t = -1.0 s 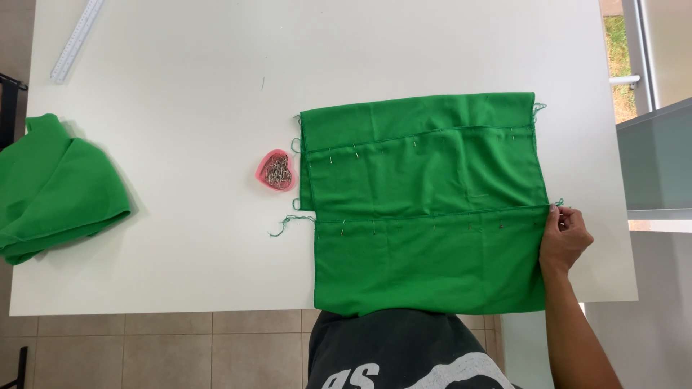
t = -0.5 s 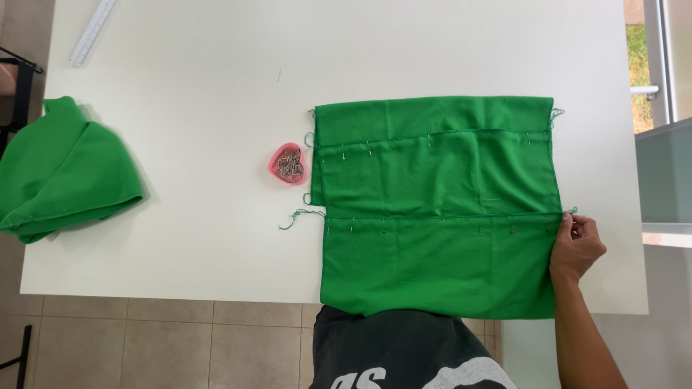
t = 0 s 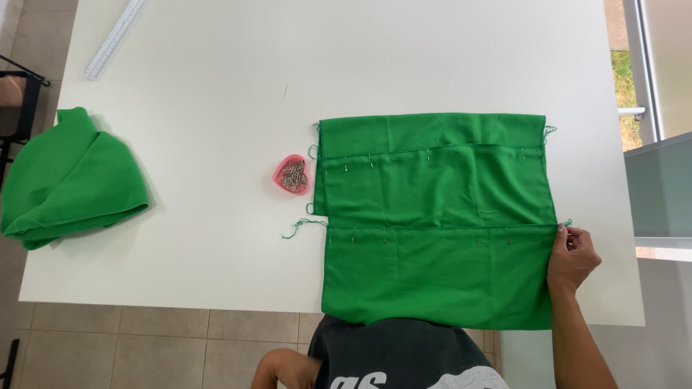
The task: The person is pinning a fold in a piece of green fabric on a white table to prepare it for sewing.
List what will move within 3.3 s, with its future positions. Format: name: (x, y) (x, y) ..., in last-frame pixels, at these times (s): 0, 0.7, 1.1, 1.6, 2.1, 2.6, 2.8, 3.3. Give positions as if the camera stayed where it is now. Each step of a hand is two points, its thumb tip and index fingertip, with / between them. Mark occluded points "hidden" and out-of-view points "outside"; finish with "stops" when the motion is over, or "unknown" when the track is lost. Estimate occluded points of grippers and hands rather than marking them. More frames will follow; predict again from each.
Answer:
pink heart-shaped pin container: (291, 175) (288, 177) (266, 167) stops
pinned green fabric piece: (437, 221) (437, 221) (439, 226) (450, 232) (445, 205) (441, 203) (442, 200) (447, 201)
right hand: (565, 224)/(566, 229) (557, 241)/(562, 239) (555, 241)/(559, 237) (602, 262)/(596, 259) (557, 157)/(557, 153) (526, 166)/(528, 151) (532, 166)/(533, 154) (545, 161)/(544, 150)

